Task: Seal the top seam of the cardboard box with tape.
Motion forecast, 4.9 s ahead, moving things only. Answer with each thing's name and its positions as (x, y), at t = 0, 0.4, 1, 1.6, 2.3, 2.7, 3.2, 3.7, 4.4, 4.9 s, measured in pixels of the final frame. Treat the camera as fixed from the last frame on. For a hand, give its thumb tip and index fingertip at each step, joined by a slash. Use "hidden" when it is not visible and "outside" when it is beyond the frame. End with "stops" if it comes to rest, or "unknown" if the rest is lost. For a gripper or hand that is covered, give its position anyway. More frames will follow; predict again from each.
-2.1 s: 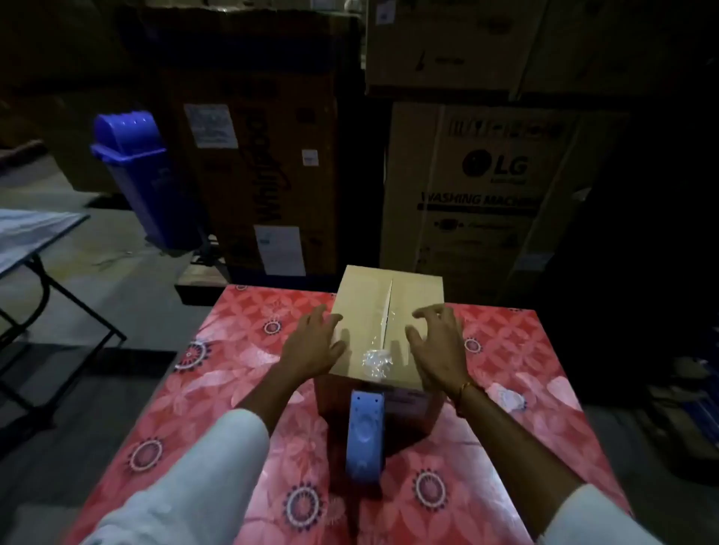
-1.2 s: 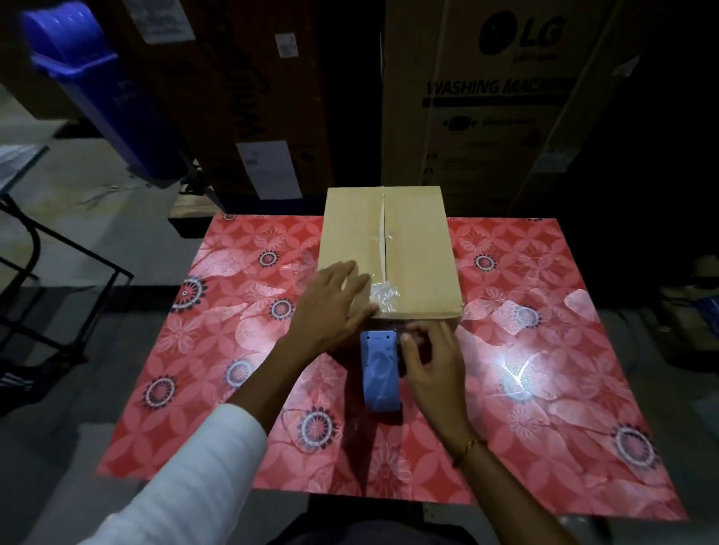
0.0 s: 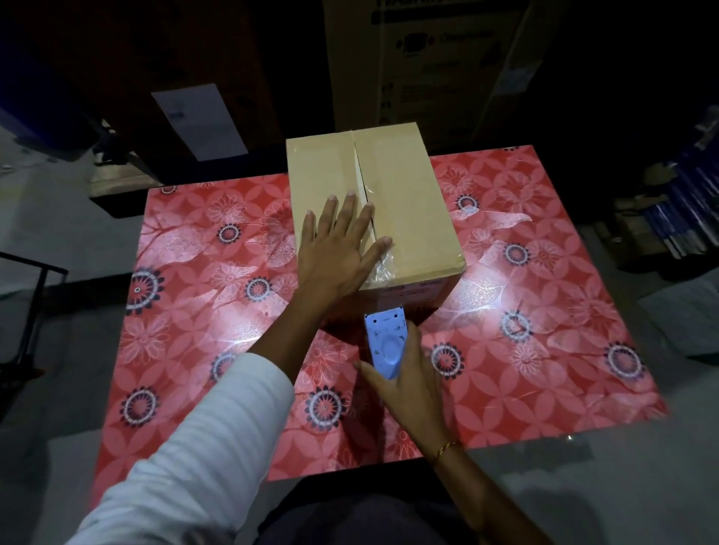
blue tape dispenser with clear tape roll: (389, 347) (387, 349) (389, 361) (420, 360) (452, 298) (509, 294) (516, 333) (521, 340) stops
left hand: (385, 238)/(367, 202) (385, 238)/(367, 202) (391, 260)/(374, 209) (367, 297)/(362, 227) (370, 298)/(338, 228) (369, 282)/(359, 224) (494, 343)/(487, 330) (452, 283)/(450, 286) (370, 235)/(318, 208) (380, 196)/(315, 175)
right hand: (356, 363)/(404, 317) (359, 356)/(399, 322) (361, 353)/(392, 338) (414, 338)/(408, 311) (456, 264)/(438, 242) (527, 266)/(501, 266) (517, 308)/(523, 334) (456, 264)/(455, 237) (426, 228)/(428, 209) (398, 184)/(424, 164)

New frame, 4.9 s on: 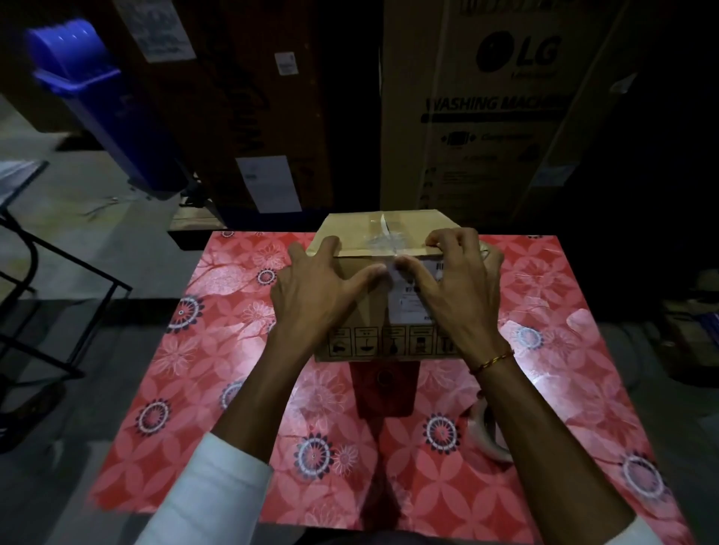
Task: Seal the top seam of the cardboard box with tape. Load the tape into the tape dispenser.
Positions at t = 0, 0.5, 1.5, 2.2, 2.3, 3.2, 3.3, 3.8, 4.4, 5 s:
brown cardboard box: (391, 285) (393, 278) (389, 298) (391, 297) (391, 297) (392, 295) (390, 297) (305, 298) (278, 304) (278, 304)
blue tape dispenser with clear tape roll: (497, 424) (497, 424) (497, 424) (497, 424) (497, 424) (497, 424) (497, 424) (497, 424) (497, 424) (514, 412)
left hand: (383, 264)/(337, 240) (382, 282)/(339, 237) (389, 332)/(327, 285) (388, 328)/(368, 295) (415, 363)/(400, 323) (403, 369)/(404, 320) (396, 368)/(396, 319) (309, 333)/(304, 328) (390, 331)/(389, 320) (483, 399)/(477, 389)
right hand: (399, 256)/(428, 243) (397, 277)/(426, 236) (398, 332)/(434, 294) (402, 307)/(439, 296) (405, 306)/(439, 296) (443, 310)/(458, 288) (441, 311)/(453, 287) (353, 323)/(363, 293) (398, 337)/(396, 334) (511, 412)/(519, 390)

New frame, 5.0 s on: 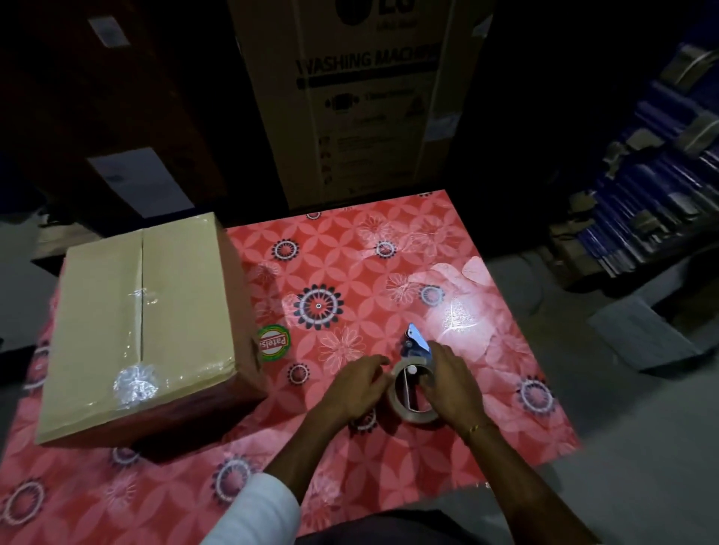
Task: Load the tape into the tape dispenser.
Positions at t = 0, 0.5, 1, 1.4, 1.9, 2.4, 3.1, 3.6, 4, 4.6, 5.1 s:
blue tape dispenser with clear tape roll: (417, 379) (382, 387) (382, 406) (385, 409) (388, 413) (381, 420) (387, 431) (385, 429) (385, 431) stops
left hand: (392, 372)/(388, 361) (372, 344)/(391, 354) (376, 376)/(376, 369) (381, 376)/(376, 373) (382, 369)/(377, 379) (387, 362)/(394, 365) (368, 360)/(372, 370) (357, 364)/(356, 369) (361, 367)/(365, 368) (354, 385)/(355, 388) (351, 377)/(362, 386)
right hand: (421, 374)/(426, 350) (389, 377)/(377, 361) (398, 371)/(387, 347) (387, 372)/(377, 354) (381, 366)/(381, 367) (381, 358)/(384, 363) (371, 353)/(376, 358) (371, 356)/(375, 366) (375, 369)/(380, 372) (378, 375)/(378, 377) (382, 375)/(379, 376)

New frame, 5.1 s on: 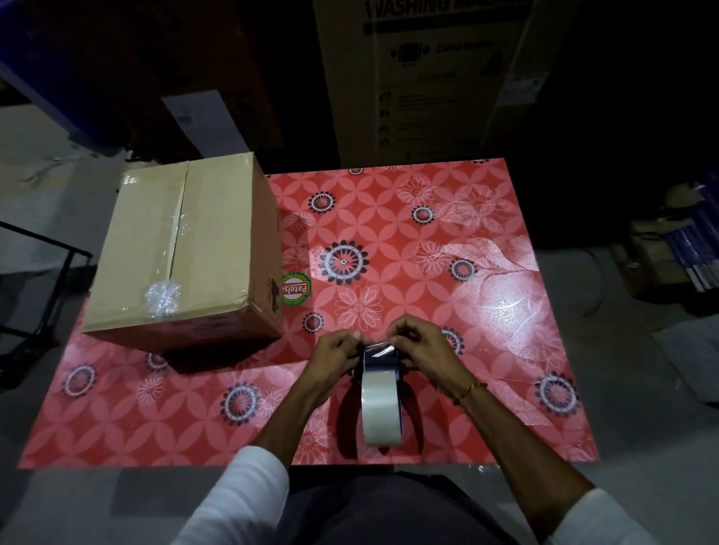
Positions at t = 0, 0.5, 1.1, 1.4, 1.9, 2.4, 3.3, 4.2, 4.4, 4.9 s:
blue tape dispenser with clear tape roll: (381, 394) (381, 395) (382, 395) (384, 396) (379, 396) (386, 395) (382, 397) (382, 396) (383, 394) (405, 374)
left hand: (361, 334)/(370, 345) (373, 339)/(368, 352) (370, 338)/(369, 350) (372, 339)/(368, 347) (367, 339)/(367, 345) (369, 337)/(371, 342) (378, 341)/(370, 348) (382, 342)/(376, 348) (380, 338)/(376, 344) (369, 329)/(368, 336)
right hand: (391, 338)/(387, 338) (394, 341)/(387, 339) (401, 344)/(388, 344) (401, 347)/(388, 349) (404, 324)/(400, 322) (377, 339)/(381, 349) (384, 341)/(382, 345) (385, 340)/(382, 345) (384, 338)/(392, 338) (407, 343)/(392, 340)

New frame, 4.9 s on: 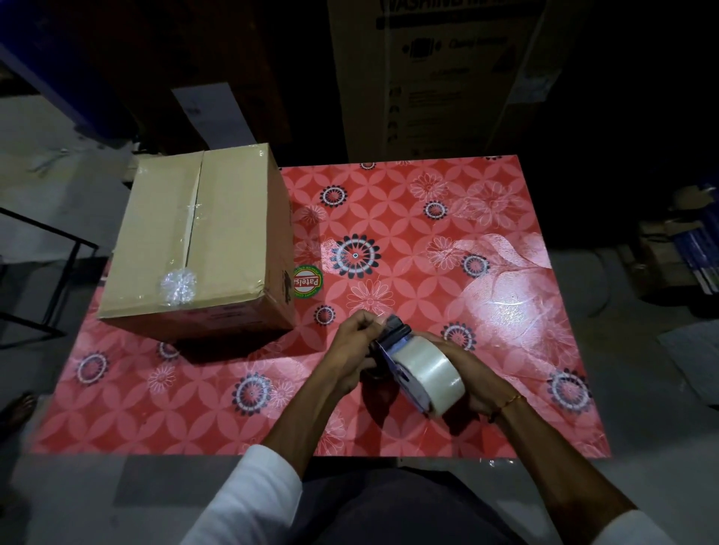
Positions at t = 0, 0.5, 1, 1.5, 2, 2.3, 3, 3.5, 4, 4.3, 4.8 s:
blue tape dispenser with clear tape roll: (419, 367) (407, 362) (411, 352) (414, 352) (417, 356) (414, 354) (437, 332) (443, 308) (442, 305) stops
left hand: (382, 322)/(382, 329) (384, 307)/(385, 314) (397, 277)/(392, 287) (369, 263)/(376, 268) (391, 279)/(390, 286) (387, 274)/(387, 282) (423, 297)/(419, 282) (431, 276)/(426, 265) (430, 274)/(423, 261) (430, 274)/(423, 262) (432, 292)/(415, 298)
right hand: (422, 336)/(405, 334) (401, 356)/(395, 338) (395, 343)/(385, 321) (405, 355)/(390, 338) (402, 354)/(393, 343) (398, 348)/(392, 344) (435, 323)/(448, 327) (445, 297)/(450, 297) (446, 293)/(454, 284) (451, 293)/(455, 290) (450, 293)/(444, 267)

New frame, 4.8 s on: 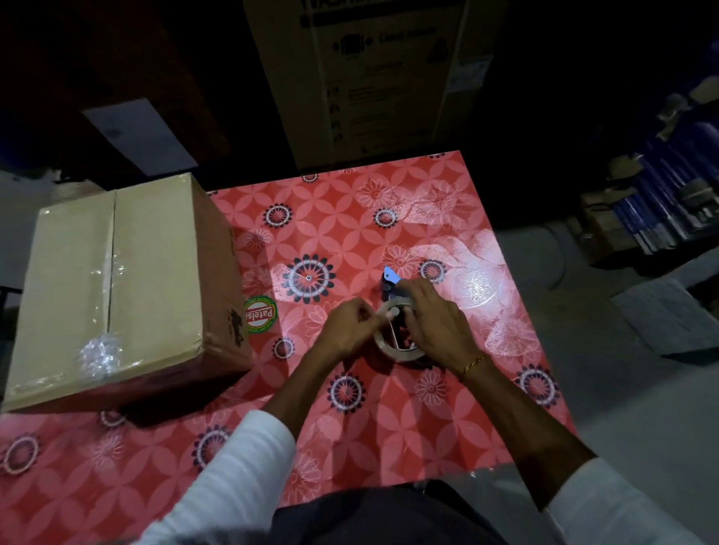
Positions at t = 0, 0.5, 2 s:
left hand: (390, 311)/(375, 319) (376, 314)/(371, 321) (358, 276)/(353, 285)

